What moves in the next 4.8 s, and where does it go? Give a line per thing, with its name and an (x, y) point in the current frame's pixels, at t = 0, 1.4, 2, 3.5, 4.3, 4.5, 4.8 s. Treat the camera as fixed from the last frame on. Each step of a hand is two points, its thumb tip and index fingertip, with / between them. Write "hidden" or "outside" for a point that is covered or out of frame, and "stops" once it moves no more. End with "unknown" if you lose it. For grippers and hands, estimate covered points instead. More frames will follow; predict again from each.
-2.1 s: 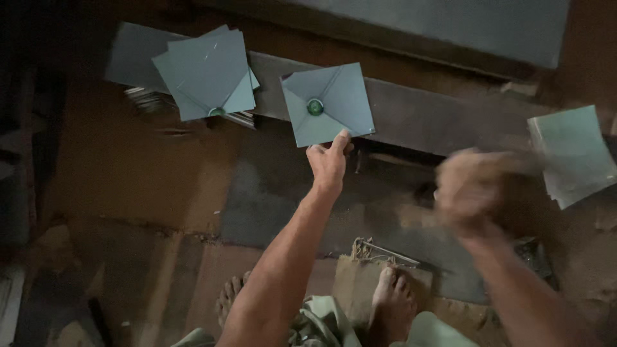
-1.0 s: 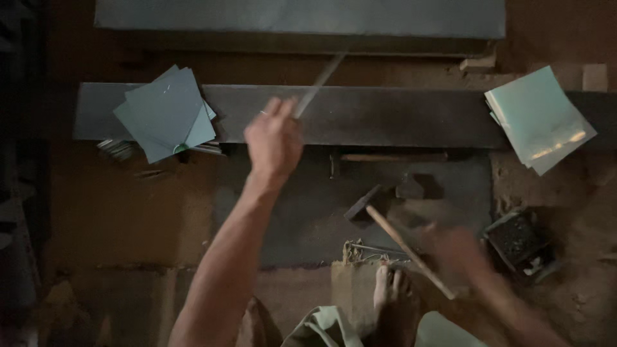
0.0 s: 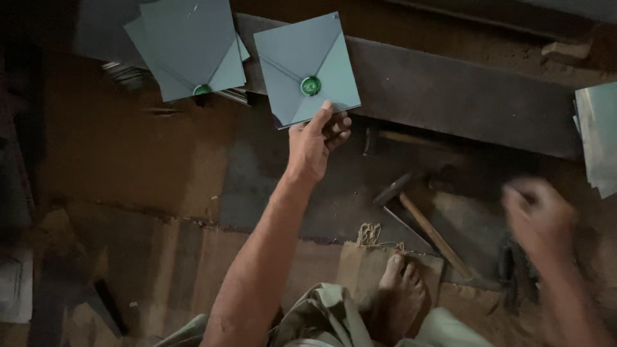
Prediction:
hammer with wooden handle: (424, 224) (424, 224) (424, 224) (507, 131) (408, 128) (400, 98) (386, 84)
small metal rivet: (525, 197) (410, 115) (364, 109) hidden hidden hidden hidden
left hand: (326, 107)/(334, 110) (336, 111)/(340, 111) (337, 114)/(340, 114) (339, 109)/(340, 111) (339, 113)/(343, 122) (340, 105)/(342, 114) (340, 108)/(339, 111)
right hand: (510, 194)/(517, 191) (414, 115)/(412, 113) (363, 112)/(366, 104) (453, 152)/(470, 139) (413, 146)/(429, 145) (387, 113)/(409, 115) (373, 112)/(388, 108)

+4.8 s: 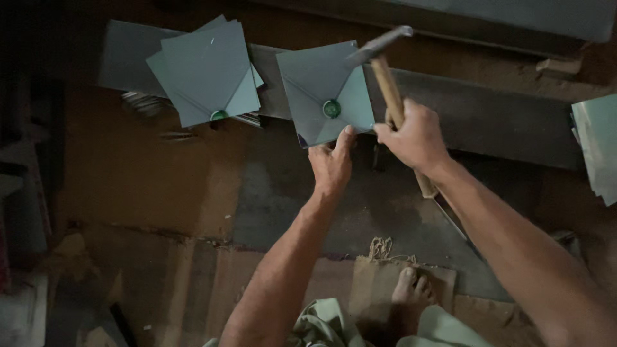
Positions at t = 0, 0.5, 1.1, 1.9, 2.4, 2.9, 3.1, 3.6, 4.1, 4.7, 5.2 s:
square metal plate with green knob: (326, 93) (326, 93) (326, 90) (311, 206) (331, 211) stops
hammer with wooden handle: (393, 104) (552, 166) (438, 163) (399, 282) stops
square metal sheets with green knob at edge: (210, 73) (210, 73) (210, 73) (210, 73) (210, 73) (210, 73) (210, 73) (210, 73) (215, 69) (206, 64) (419, 41)
thin metal punch: (451, 221) (451, 221) (436, 203) (429, 195) (551, 302) (551, 302) (551, 302) hidden hidden hidden hidden
left hand: (349, 127)/(347, 129) (349, 126)/(350, 132) (347, 125)/(349, 138) (282, 214)/(272, 212) unknown
right hand: (380, 130)/(395, 126) (508, 150)/(505, 151) (433, 169)/(441, 173) (436, 212)/(440, 219) outside outside outside (447, 204)/(447, 191) (440, 203)/(441, 195) (446, 199)/(447, 192) (439, 136)/(429, 131)

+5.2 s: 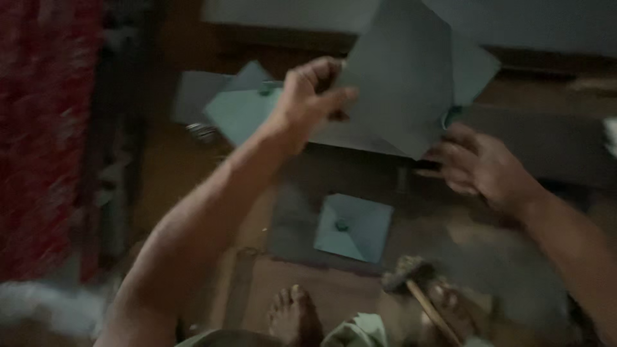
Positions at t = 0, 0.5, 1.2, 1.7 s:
square metal sheets with green knob at edge: (415, 77) (429, 132) (429, 163) (435, 179)
left hand: (348, 92)/(347, 77) (395, 130)/(391, 126) (423, 190)/(423, 188) (428, 214)/(429, 207)
right hand: (453, 158)/(443, 153) (467, 147)/(473, 152) (480, 201)/(494, 183) (488, 240)/(502, 204)

